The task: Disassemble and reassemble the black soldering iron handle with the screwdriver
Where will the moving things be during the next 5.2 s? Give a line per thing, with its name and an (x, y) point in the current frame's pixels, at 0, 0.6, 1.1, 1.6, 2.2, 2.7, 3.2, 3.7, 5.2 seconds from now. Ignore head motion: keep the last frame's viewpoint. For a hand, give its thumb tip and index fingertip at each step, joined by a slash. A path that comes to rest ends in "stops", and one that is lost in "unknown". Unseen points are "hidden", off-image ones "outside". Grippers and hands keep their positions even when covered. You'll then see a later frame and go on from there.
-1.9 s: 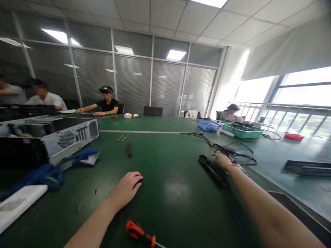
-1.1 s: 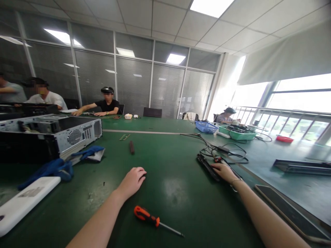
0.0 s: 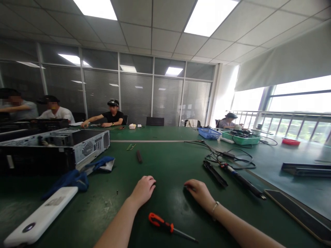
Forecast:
black plastic handle cover: (215, 174) (215, 174) (215, 174) (215, 174) (215, 174) (209, 168) (185, 173) (184, 172) (181, 186)
left hand: (154, 186)/(158, 183) (166, 189)/(172, 184) (169, 189)/(173, 189) (169, 189)/(172, 189) (168, 191)/(171, 193) (165, 187)/(168, 190) (166, 189)/(166, 183) (167, 188)/(169, 188) (166, 186)/(171, 187)
right hand: (188, 188)/(184, 187) (175, 187)/(172, 183) (172, 189)/(171, 191) (172, 190)/(168, 191) (202, 169)/(204, 167) (207, 173)/(212, 173) (189, 180)/(185, 171) (188, 176)/(189, 179) (228, 171)/(233, 168)

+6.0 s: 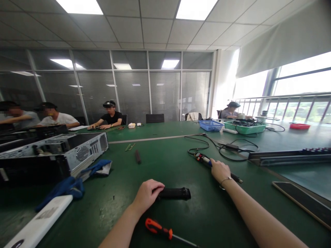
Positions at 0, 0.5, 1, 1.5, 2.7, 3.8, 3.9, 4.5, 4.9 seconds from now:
black corded soldering iron body: (217, 167) (214, 168) (203, 166) (180, 173) (175, 180) (174, 181) (174, 181) (172, 186) (172, 183)
black plastic handle cover: (172, 194) (169, 199) (169, 199) (169, 199) (169, 199) (169, 198) (169, 198) (169, 181) (167, 182)
left hand: (161, 188)/(166, 188) (152, 182)/(153, 180) (160, 190)/(163, 190) (155, 182)/(158, 181) (151, 176)/(149, 173) (151, 179)/(152, 177) (151, 179)/(153, 177) (144, 174)/(147, 171) (143, 174)/(144, 170)
right hand: (213, 166)/(210, 161) (217, 174)/(220, 171) (203, 168)/(204, 162) (189, 179)/(184, 170) (183, 185)/(180, 175) (180, 209)/(175, 194) (180, 209)/(173, 196) (180, 184)/(174, 176) (178, 184)/(171, 177)

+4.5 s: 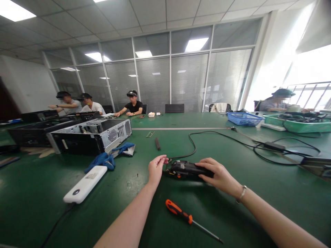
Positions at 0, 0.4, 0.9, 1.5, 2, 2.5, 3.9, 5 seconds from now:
left hand: (165, 158)/(167, 157) (163, 159)/(165, 155) (168, 160)/(169, 159) (174, 164)/(177, 164) (171, 164)/(176, 163) (172, 165)/(176, 164) (186, 181)/(191, 167) (189, 187)/(191, 182)
right hand: (202, 175)/(196, 166) (199, 174)/(192, 166) (199, 174)/(191, 167) (197, 173)/(190, 164) (194, 172)/(189, 165) (193, 172)/(189, 165) (190, 181)/(186, 182) (195, 183)/(191, 184)

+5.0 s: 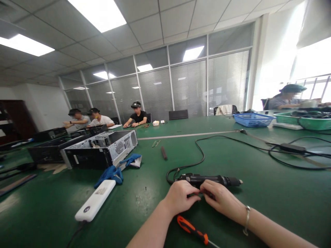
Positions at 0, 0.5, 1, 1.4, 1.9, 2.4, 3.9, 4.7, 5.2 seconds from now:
left hand: (201, 200)/(202, 195) (189, 187)/(186, 173) (190, 190)/(187, 175) (190, 192)/(187, 176) (190, 190)/(188, 175) (191, 192)/(188, 177) stops
right hand: (207, 195)/(203, 196) (208, 194)/(201, 197) (207, 195)/(200, 195) (205, 195)/(201, 199) (202, 177)/(198, 172) (196, 176)/(191, 173) (193, 178)/(189, 178) (196, 180)/(191, 179) (202, 205)/(199, 212)

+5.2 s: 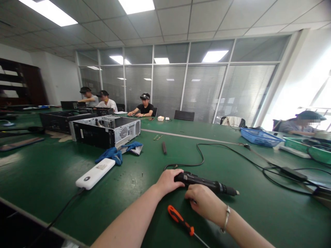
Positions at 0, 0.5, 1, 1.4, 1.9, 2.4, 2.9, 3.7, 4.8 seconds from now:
orange and black screwdriver: (189, 228) (189, 228) (189, 228) (189, 228) (189, 228) (192, 223) (206, 166) (203, 169) (199, 171)
tiny dark screw: (189, 200) (193, 180) (190, 177) hidden hidden hidden hidden hidden hidden
right hand: (195, 201)/(190, 206) (197, 182)/(193, 182) (194, 180)/(189, 178) (190, 181)/(184, 179) (190, 183)/(185, 182) (178, 215)/(179, 212) (214, 165)/(220, 154) (207, 171)/(211, 158) (204, 176)/(204, 162)

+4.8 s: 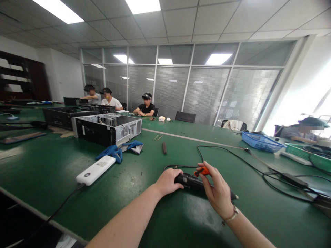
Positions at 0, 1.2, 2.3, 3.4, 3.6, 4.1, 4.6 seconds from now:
orange and black screwdriver: (199, 172) (194, 162) stops
right hand: (204, 177)/(204, 163) (193, 162)/(192, 149) (195, 164)/(191, 150) stops

